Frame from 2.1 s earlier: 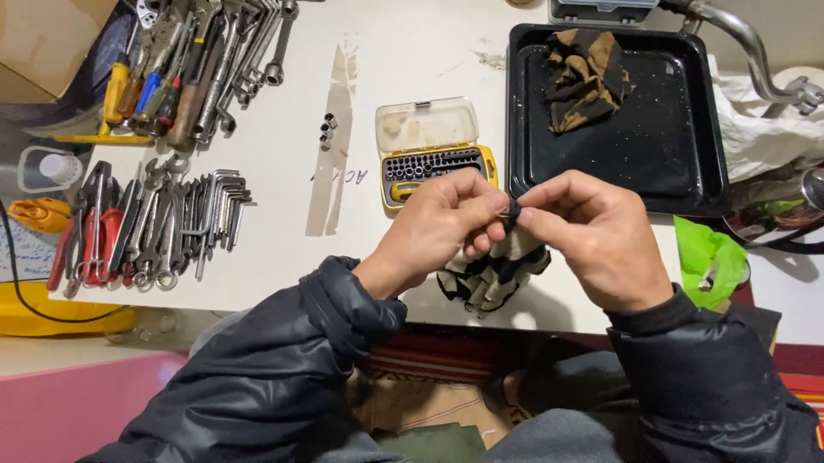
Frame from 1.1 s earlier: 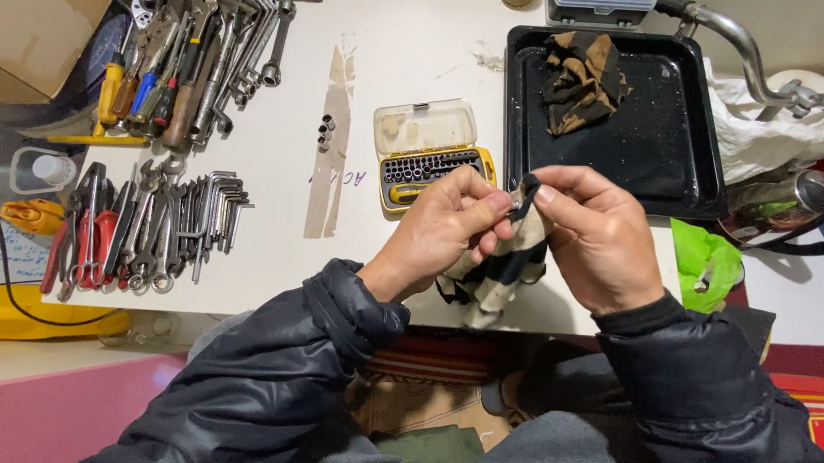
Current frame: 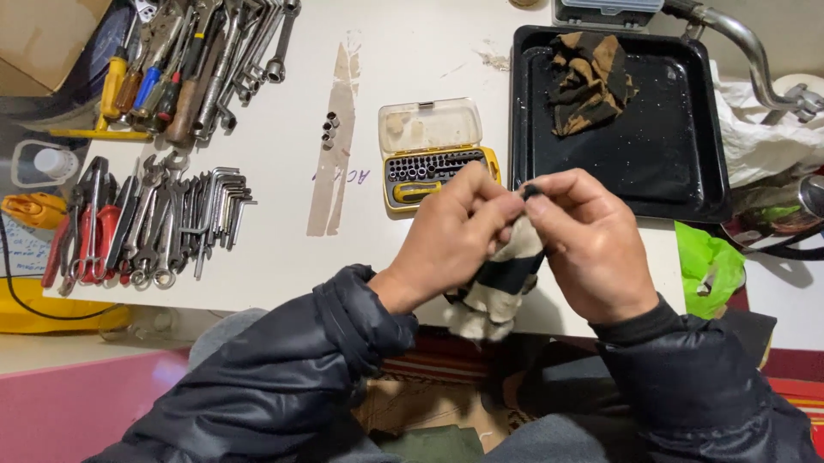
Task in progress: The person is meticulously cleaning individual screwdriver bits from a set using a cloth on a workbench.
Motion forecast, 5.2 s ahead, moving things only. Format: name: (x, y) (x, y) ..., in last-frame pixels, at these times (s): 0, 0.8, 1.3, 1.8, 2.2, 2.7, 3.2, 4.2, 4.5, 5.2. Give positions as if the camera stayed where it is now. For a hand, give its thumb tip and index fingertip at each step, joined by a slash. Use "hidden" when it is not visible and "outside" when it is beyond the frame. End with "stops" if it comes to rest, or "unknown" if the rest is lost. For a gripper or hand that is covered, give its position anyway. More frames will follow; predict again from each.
black and beige striped cloth: (502, 274) (499, 268) (513, 280) (497, 278) (513, 278) (496, 285) (503, 281) (508, 251) (508, 247) (503, 263)
small silver socket bit: (520, 199) (502, 201) hidden hidden hidden hidden hidden (497, 194) (491, 196) (512, 201)
left hand: (513, 206)/(503, 218) (495, 189)/(495, 205) (523, 218)/(519, 213) (505, 205)/(504, 219) (512, 217)/(521, 207) (509, 205)/(504, 236) (513, 217)/(511, 225) (485, 192)/(511, 178) (481, 190)/(496, 170) (507, 209)/(515, 196)
right hand: (539, 206)/(534, 191) (524, 225)/(512, 186) (545, 203)/(534, 196) (521, 226)/(521, 205) (542, 215)/(541, 198) (529, 240)/(530, 224) (540, 225)/(550, 211) (561, 202)/(553, 186) (561, 202)/(555, 181) (525, 209)/(524, 196)

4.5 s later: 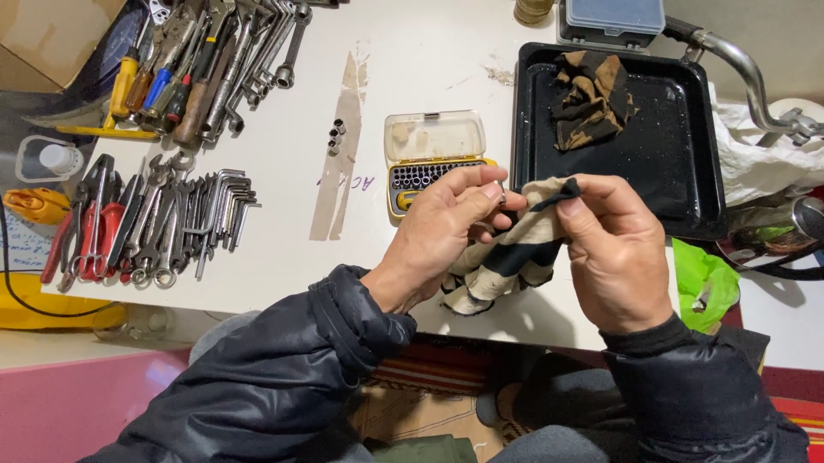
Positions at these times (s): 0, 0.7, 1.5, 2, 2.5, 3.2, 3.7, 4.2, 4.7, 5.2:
black and beige striped cloth: (515, 251) (509, 266) (529, 272) (536, 271) (522, 285) (516, 268) (505, 274) (499, 277) (512, 267) (504, 267)
small silver socket bit: (500, 199) (524, 204) hidden hidden hidden (510, 211) (519, 205) (521, 214) (513, 226) (513, 217)
left hand: (490, 192)/(505, 174) (516, 213)/(525, 200) (528, 231)/(523, 228) (539, 234)/(523, 237) (537, 217)/(523, 261) (506, 196)/(508, 231) (506, 192)/(509, 226) (519, 210)/(509, 239) (511, 235)/(512, 231) (511, 225)/(516, 223)
right hand: (570, 207)/(564, 186) (534, 213)/(533, 201) (567, 228)/(571, 213) (579, 230)/(583, 222) (570, 249)/(574, 233) (576, 217)/(583, 202) (549, 230)/(550, 211) (541, 240)/(537, 214) (548, 237)/(551, 223) (543, 235)/(548, 218)

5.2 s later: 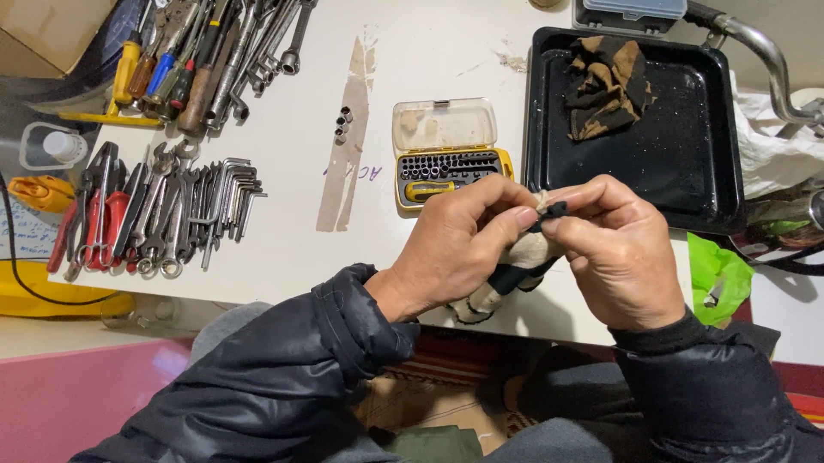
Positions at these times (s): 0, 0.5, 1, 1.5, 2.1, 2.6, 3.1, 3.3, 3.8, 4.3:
black and beige striped cloth: (518, 264) (529, 256) (522, 258) (523, 255) (522, 250) (526, 253) (531, 256) (536, 252) (563, 241) (556, 244)
small silver socket bit: (534, 213) (544, 220) (536, 215) (530, 213) hidden hidden (337, 146) stops
left hand: (526, 221)/(531, 218) (521, 232)/(534, 219) (513, 221)/(524, 208) (509, 218)/(518, 204) (366, 174)/(374, 164) (330, 154)/(326, 144) (339, 150)/(330, 141) (346, 150)/(323, 133) (413, 171)/(411, 169) (430, 172)/(432, 165)
right hand: (558, 230)/(563, 212) (557, 223)/(571, 212) (563, 215)/(569, 198) (575, 207)/(579, 189) (599, 207)/(605, 194) (604, 210)/(610, 195) (610, 218)/(614, 201) (623, 209)/(630, 195) (641, 190)/(654, 175) (626, 193)/(643, 179)

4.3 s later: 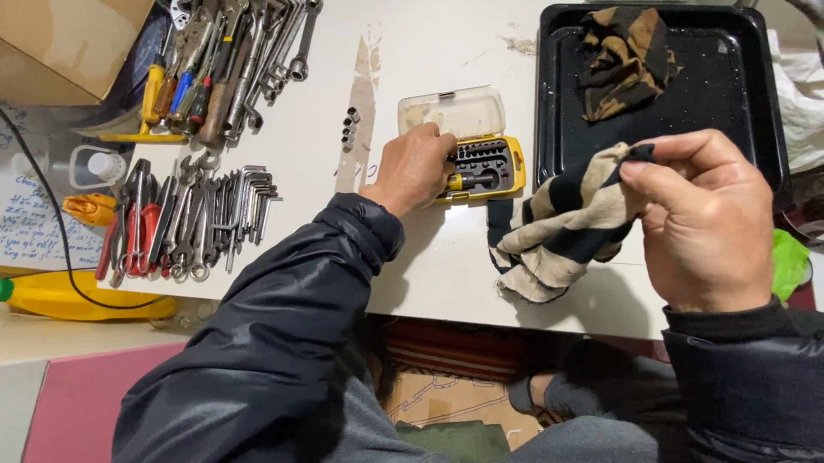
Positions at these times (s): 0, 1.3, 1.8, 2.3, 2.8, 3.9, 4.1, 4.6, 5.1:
black and beige striped cloth: (566, 226) (562, 226) (567, 219) (547, 217) (537, 237) (553, 263) (554, 258) (545, 254) (548, 254)
small silver socket bit: hidden hidden (464, 146) (523, 162) (542, 182) (548, 199) (546, 194) stops
left hand: (445, 163)/(448, 156) (452, 154)/(449, 155) (459, 143)/(456, 143) (507, 159)/(518, 160) (535, 188)/(539, 191) (539, 183)/(528, 213) (539, 174)/(533, 215) (531, 188)/(540, 184) (533, 190)/(540, 186)
right hand: (638, 171)/(656, 155) (626, 177)/(640, 161) (635, 171)/(649, 154) (596, 179)/(607, 156) (564, 191)/(566, 170) (570, 209)/(560, 200) (577, 197)/(570, 182) (564, 210)/(564, 192) (573, 195)/(578, 176)

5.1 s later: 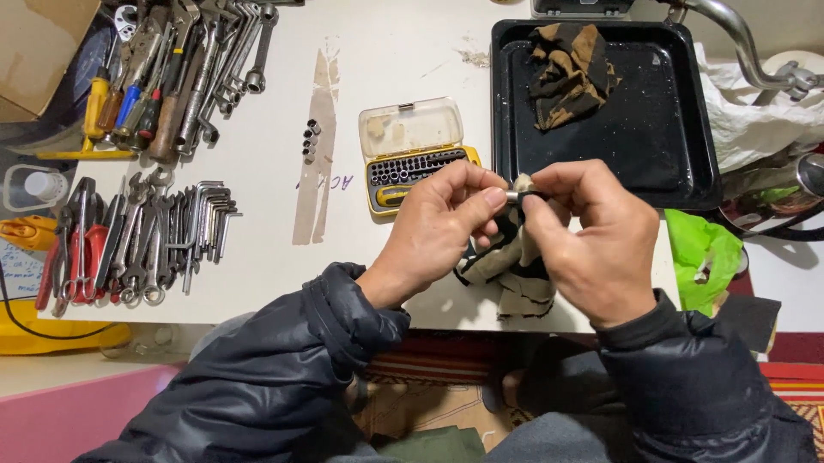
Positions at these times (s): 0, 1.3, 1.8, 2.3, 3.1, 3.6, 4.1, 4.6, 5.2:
black and beige striped cloth: (515, 260) (514, 264) (506, 265) (496, 257) (502, 263) (493, 271) (509, 252) (502, 242) (499, 246)
small silver socket bit: (511, 197) (515, 214) (509, 217) (501, 196) (510, 205) (511, 201) (512, 195) (503, 195) (478, 182)
left hand: (497, 199)/(503, 195) (504, 211)/(504, 226) (501, 198)/(496, 242) (494, 181)/(492, 222) (498, 199)/(492, 225) (499, 200)/(493, 235) (501, 204)/(501, 203) (498, 208)/(502, 185) (477, 187)/(484, 177)
right hand: (534, 203)/(538, 184) (538, 221)/(522, 212) (530, 224)/(521, 201) (517, 217)/(511, 194) (527, 222)/(528, 204) (534, 235)/(530, 222) (546, 196)/(549, 186) (543, 193)/(543, 176) (543, 194)/(546, 170)

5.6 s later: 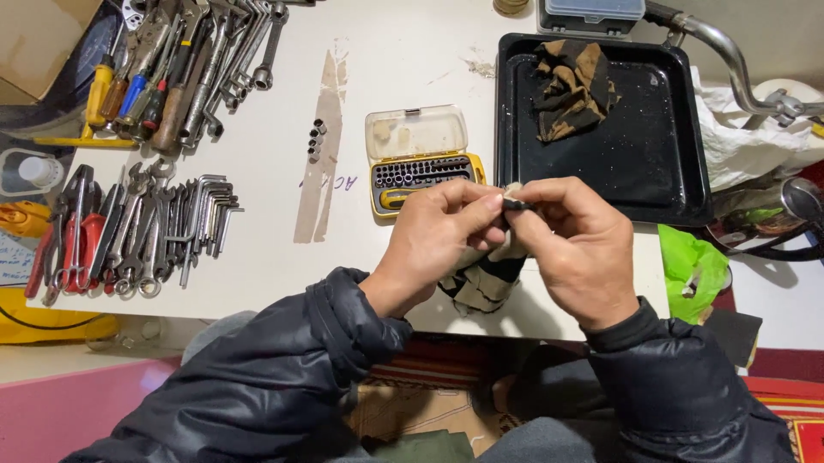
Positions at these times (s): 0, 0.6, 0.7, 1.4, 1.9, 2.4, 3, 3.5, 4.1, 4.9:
black and beige striped cloth: (489, 268) (494, 273) (502, 269) (497, 271) (489, 277) (491, 272) (489, 277) (494, 277) (506, 283) (494, 280)
small silver socket bit: (501, 202) hidden hidden hidden hidden (501, 211) (498, 230) (503, 213) (515, 227) hidden
left hand: (494, 204)/(504, 208) (496, 202)/(486, 243) (496, 208)/(491, 231) (495, 207)/(486, 232) (496, 197)/(485, 241) (492, 209)/(495, 222) (494, 213)/(483, 255) (493, 209)/(494, 228) (503, 227)/(507, 228) (492, 199)/(492, 238)
right hand: (519, 220)/(514, 198) (522, 231)/(519, 211) (526, 225)/(526, 207) (522, 228)/(525, 212) (517, 239)/(514, 222) (528, 225)/(524, 206) (523, 241)/(512, 228) (525, 230)/(523, 217) (527, 236)/(519, 221) (511, 223)/(512, 212)

